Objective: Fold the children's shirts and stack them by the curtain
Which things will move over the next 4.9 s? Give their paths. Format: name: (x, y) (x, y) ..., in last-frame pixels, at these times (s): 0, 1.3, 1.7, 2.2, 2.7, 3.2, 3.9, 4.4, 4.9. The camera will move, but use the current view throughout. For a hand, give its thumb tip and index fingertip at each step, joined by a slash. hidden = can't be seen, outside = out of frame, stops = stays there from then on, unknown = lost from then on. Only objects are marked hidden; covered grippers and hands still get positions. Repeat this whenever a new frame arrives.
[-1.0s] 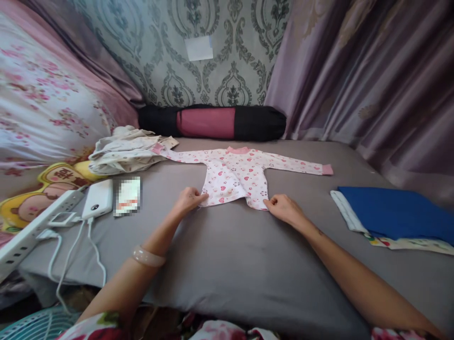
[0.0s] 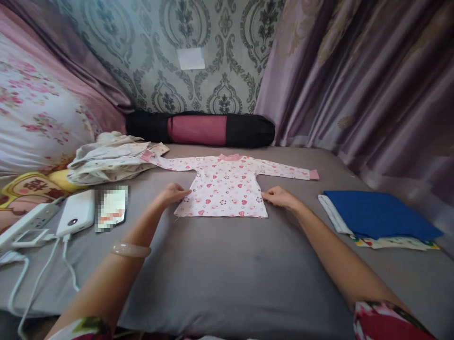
left hand: (193, 193)/(185, 197) (260, 195)/(258, 185) (264, 200)/(263, 190) (266, 220)/(263, 205) (263, 217)/(264, 206) (219, 194)/(208, 186) (217, 192)/(209, 185) (212, 191)/(207, 186) (228, 195)/(223, 189)

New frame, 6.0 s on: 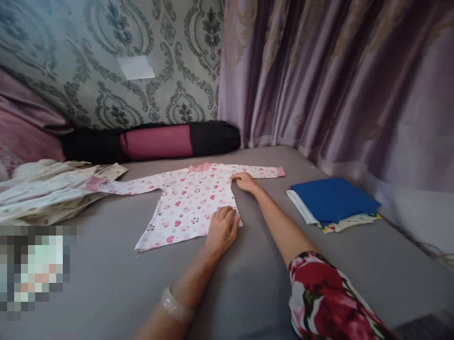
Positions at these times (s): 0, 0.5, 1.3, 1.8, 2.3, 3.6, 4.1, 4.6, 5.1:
left hand: (238, 216)/(239, 214) (236, 217)/(237, 211) (234, 217)/(238, 211) (232, 210)/(235, 212) (222, 173)/(227, 170) (225, 172)/(219, 165) (182, 175)/(182, 175) (184, 172)/(189, 169) (185, 168)/(187, 172)
right hand: (239, 179)/(230, 178) (274, 173)/(278, 170) (271, 174)/(275, 172) (263, 162)/(265, 157) (263, 149)/(268, 145) (246, 143)/(248, 137) (207, 165)/(204, 154) (197, 191)/(188, 181) (216, 167)/(211, 162)

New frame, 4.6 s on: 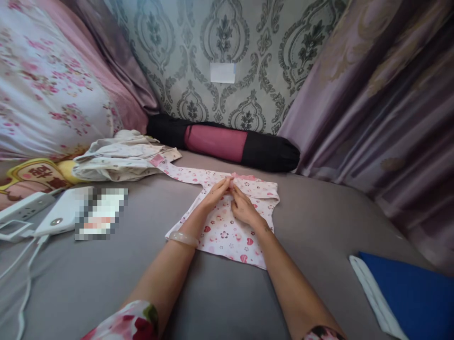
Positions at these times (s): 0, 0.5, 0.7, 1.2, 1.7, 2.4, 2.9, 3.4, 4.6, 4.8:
left hand: (229, 179)/(233, 177) (232, 175)/(230, 179) (229, 173)/(225, 172) (223, 183)/(222, 178) (223, 183)/(227, 176) (229, 189)/(228, 182) stops
right hand: (234, 202)/(228, 189) (263, 186)/(258, 179) (278, 188)/(279, 180) (268, 196)/(265, 199) (263, 193)/(261, 192) (232, 185)/(241, 179) (251, 186)/(263, 184) (256, 187)/(264, 183) (246, 184)/(249, 178) (246, 184)/(249, 178)

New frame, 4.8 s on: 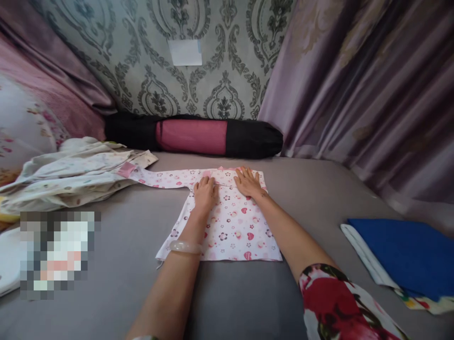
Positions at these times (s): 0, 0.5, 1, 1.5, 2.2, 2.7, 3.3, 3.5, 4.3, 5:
left hand: (216, 186)/(216, 180) (214, 186)/(216, 180) (208, 186)/(212, 183) (200, 177)/(203, 172) (147, 174)/(145, 169) (138, 175)/(140, 172) (134, 171)/(138, 171) (135, 163)/(139, 160) (194, 155)/(194, 146) (241, 191)/(241, 178)
right hand: (236, 177)/(237, 170) (235, 176)/(236, 169) (216, 177)/(216, 170) (205, 179)/(205, 171) (205, 179)/(205, 172) (204, 180)/(202, 175) (191, 183)/(197, 177) (189, 184)/(195, 173) (197, 172)/(198, 167) (258, 171)/(241, 172)

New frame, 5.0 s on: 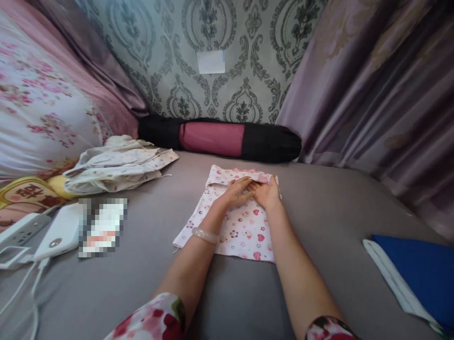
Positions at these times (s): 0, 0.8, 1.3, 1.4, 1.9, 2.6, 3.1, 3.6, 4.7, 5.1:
left hand: (254, 194)/(255, 180) (215, 185)/(219, 173) (220, 181)/(223, 177) (220, 181)/(222, 176) (220, 181)/(222, 177) (231, 180)/(233, 172) (236, 185)/(232, 178) (231, 183)/(222, 176) (228, 182)/(226, 176) (218, 178)/(219, 170)
right hand: (273, 175)/(255, 175) (264, 178)/(267, 173) (268, 183)/(273, 174) (269, 185)/(274, 176) (272, 186)/(276, 176) (265, 181)/(262, 174) (247, 184)/(252, 178) (254, 184)/(264, 179) (247, 180)/(245, 172) (228, 177)/(232, 170)

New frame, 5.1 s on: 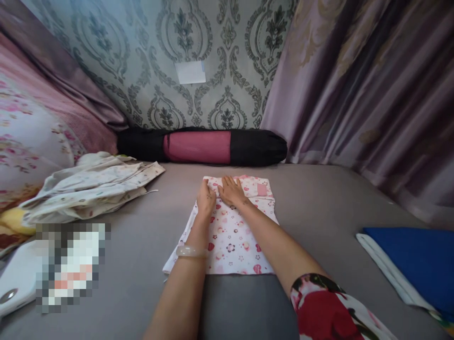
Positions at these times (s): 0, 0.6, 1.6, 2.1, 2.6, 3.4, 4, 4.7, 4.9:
left hand: (208, 189)/(209, 180) (192, 185)/(191, 178) (226, 190)/(224, 185) (223, 192)/(219, 182) (223, 192)/(218, 185) (221, 205)/(220, 199) (188, 246)/(184, 224) (179, 275)/(182, 253) (183, 267)/(180, 253)
right hand: (218, 186)/(222, 178) (203, 187)/(203, 180) (230, 186)/(231, 178) (237, 184)/(239, 176) (250, 186)/(254, 179) (261, 222)/(259, 208) (284, 278)/(271, 254) (293, 277)/(277, 273) (280, 286)/(279, 273)

